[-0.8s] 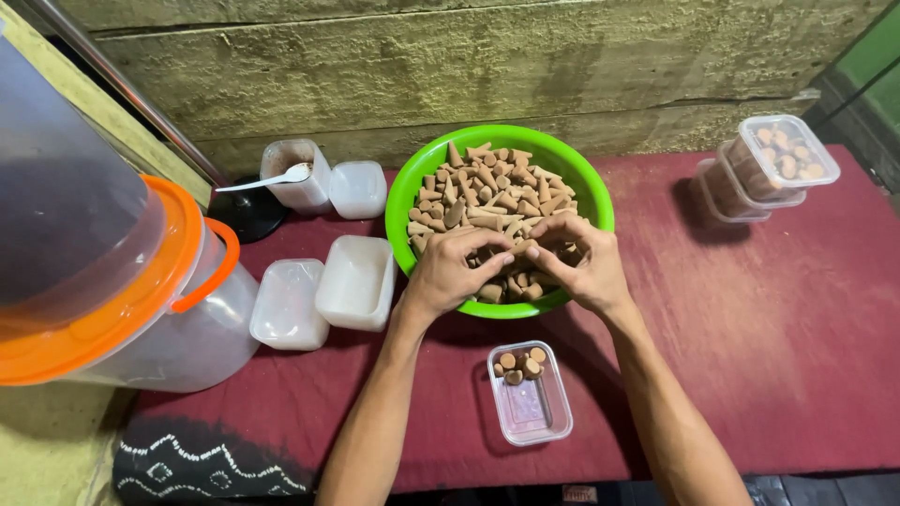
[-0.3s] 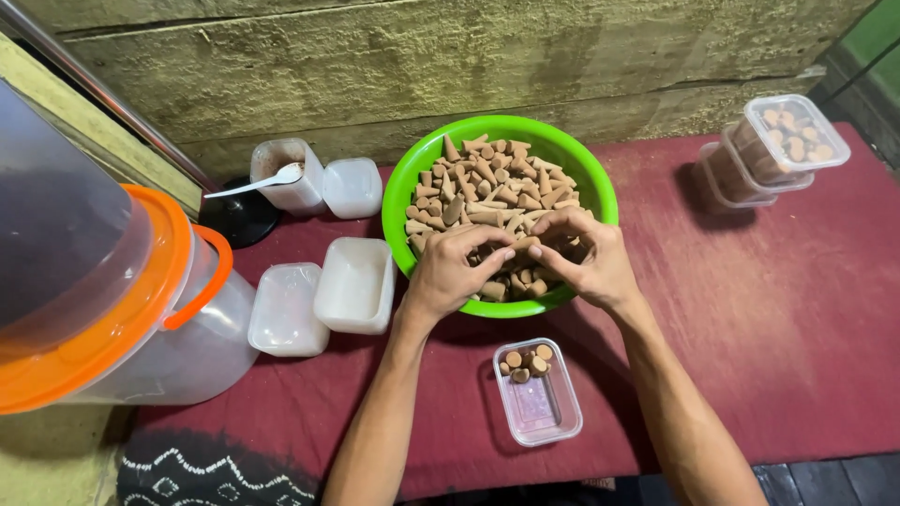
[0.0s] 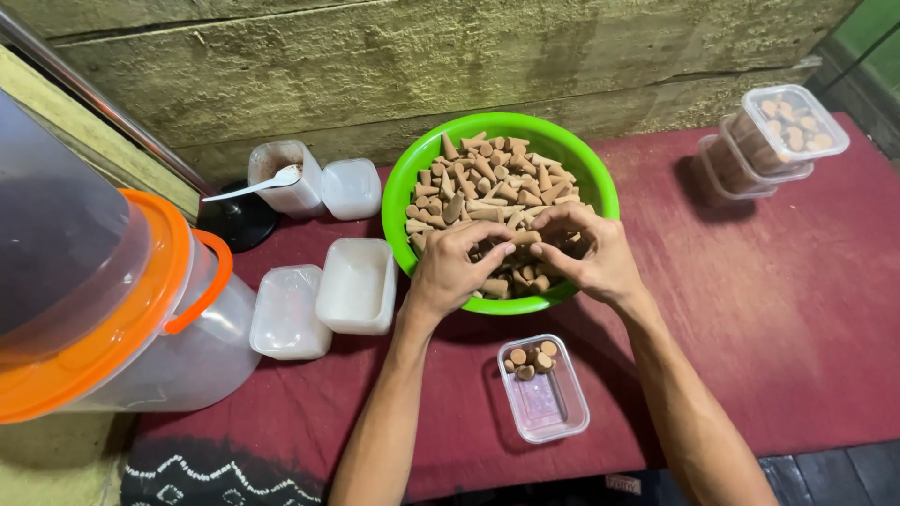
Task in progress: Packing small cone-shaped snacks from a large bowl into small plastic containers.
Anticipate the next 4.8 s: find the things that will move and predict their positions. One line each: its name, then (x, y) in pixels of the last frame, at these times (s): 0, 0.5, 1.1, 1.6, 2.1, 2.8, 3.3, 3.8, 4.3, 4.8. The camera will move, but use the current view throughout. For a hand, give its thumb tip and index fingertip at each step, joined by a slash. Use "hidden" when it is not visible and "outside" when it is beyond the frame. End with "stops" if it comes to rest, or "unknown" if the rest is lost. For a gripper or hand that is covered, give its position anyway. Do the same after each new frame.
brown cone-shaped snack: (526, 238) (523, 238) (519, 239) (519, 237) (518, 237) (535, 283) (528, 380) hidden hidden hidden
left hand: (510, 247)/(514, 237) (508, 249)/(515, 235) (507, 244)/(511, 234) (504, 243)/(508, 236) (503, 244)/(506, 237) (520, 302)/(525, 298) (497, 372)/(498, 366) (507, 379)/(505, 366) (509, 382)/(506, 369) (510, 386)/(510, 372)
right hand: (531, 247)/(532, 223) (529, 248)/(529, 224) (528, 249)/(529, 226) (531, 247)/(528, 225) (529, 247)/(529, 229) (545, 286)/(543, 256) (541, 391)/(533, 368) (522, 393)/(516, 375) (527, 392)/(520, 374) (530, 393)/(520, 375)

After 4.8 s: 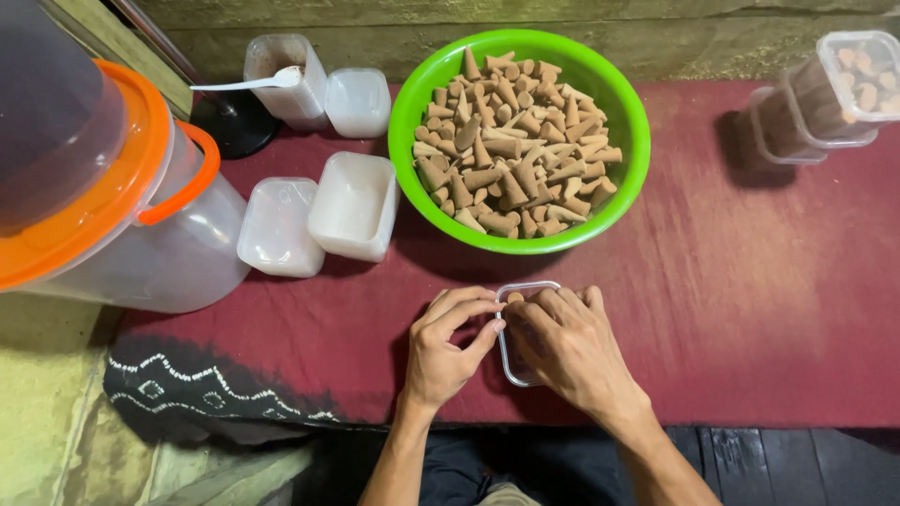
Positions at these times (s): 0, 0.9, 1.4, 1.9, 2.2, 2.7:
left hand: (501, 320)/(503, 306) (492, 316)/(495, 304) (511, 162)/(518, 144) (506, 122)/(521, 112) (513, 127)/(518, 114) (504, 110)/(496, 95)
right hand: (520, 332)/(513, 312) (536, 316)/(535, 290) (576, 179)/(572, 138) (584, 139)/(577, 127) (569, 127)/(562, 116) (564, 133)/(559, 122)

